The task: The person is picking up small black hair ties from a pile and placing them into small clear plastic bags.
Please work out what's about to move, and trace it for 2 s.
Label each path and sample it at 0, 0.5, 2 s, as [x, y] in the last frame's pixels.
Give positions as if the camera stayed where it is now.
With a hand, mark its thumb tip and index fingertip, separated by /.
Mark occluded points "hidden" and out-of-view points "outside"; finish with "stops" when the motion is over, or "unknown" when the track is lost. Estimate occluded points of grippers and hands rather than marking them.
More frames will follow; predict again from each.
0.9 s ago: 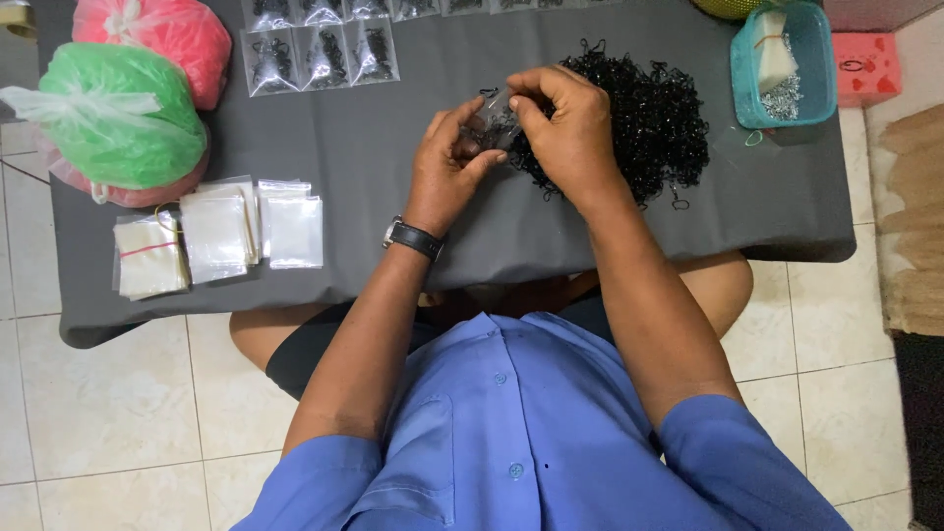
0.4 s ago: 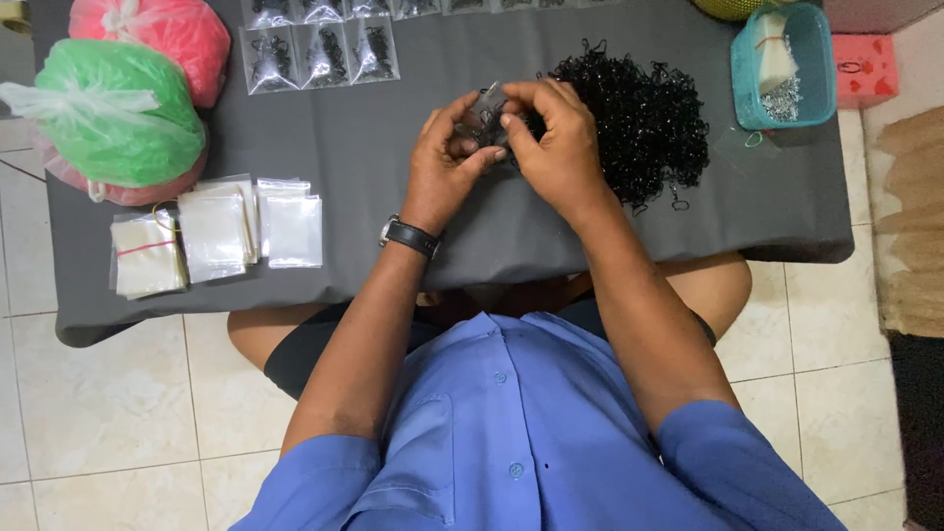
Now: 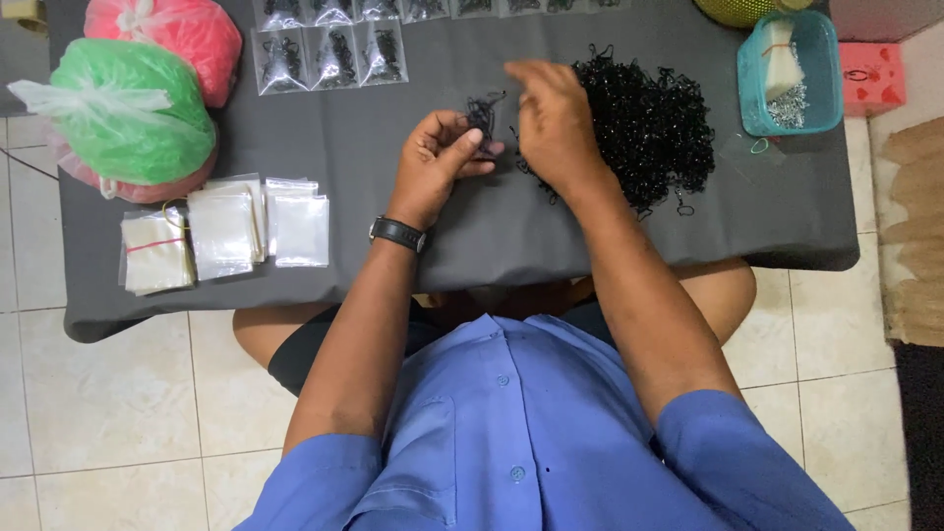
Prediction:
left hand: [477, 134]/[467, 130] [472, 132]/[465, 126] [498, 159]/[493, 124]
right hand: [532, 98]/[507, 66] [544, 125]/[539, 112] [544, 99]/[534, 90]

